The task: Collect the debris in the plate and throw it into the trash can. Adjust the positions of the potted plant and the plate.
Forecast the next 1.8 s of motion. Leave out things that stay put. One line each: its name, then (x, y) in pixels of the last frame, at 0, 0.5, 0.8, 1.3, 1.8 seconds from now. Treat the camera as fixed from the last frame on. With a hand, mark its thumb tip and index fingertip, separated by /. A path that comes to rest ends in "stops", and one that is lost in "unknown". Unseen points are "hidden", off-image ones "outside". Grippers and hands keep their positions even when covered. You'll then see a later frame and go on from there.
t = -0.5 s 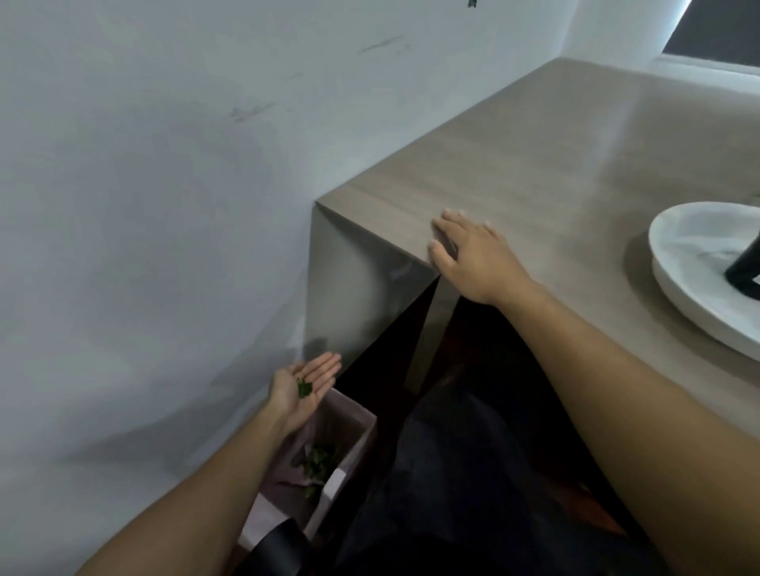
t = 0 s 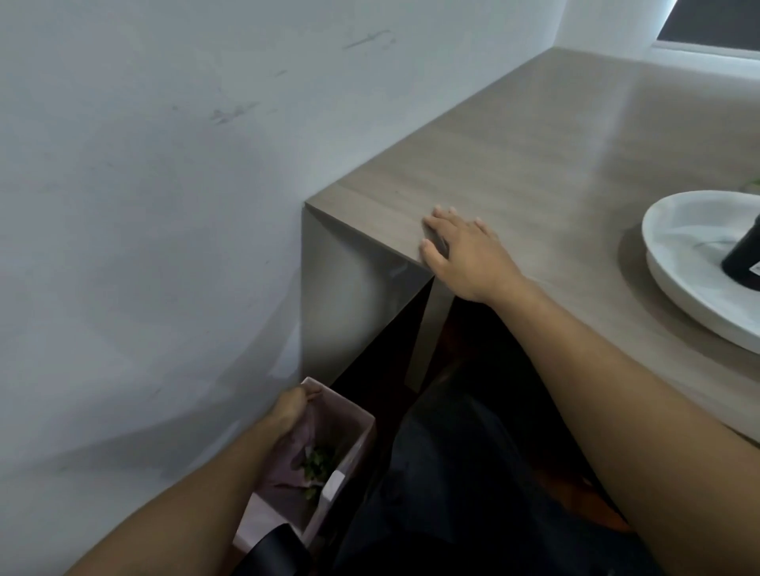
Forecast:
leafy plant in black pot: (747, 249) (747, 249) (747, 249) outside outside
white round plate: (710, 267) (710, 267) (710, 267) outside outside
left hand: (318, 391)/(329, 397) (369, 289)/(400, 304) (512, 199)/(551, 227) outside outside
right hand: (425, 240)/(428, 216) (484, 253)/(469, 242) (711, 287)/(694, 311) outside outside

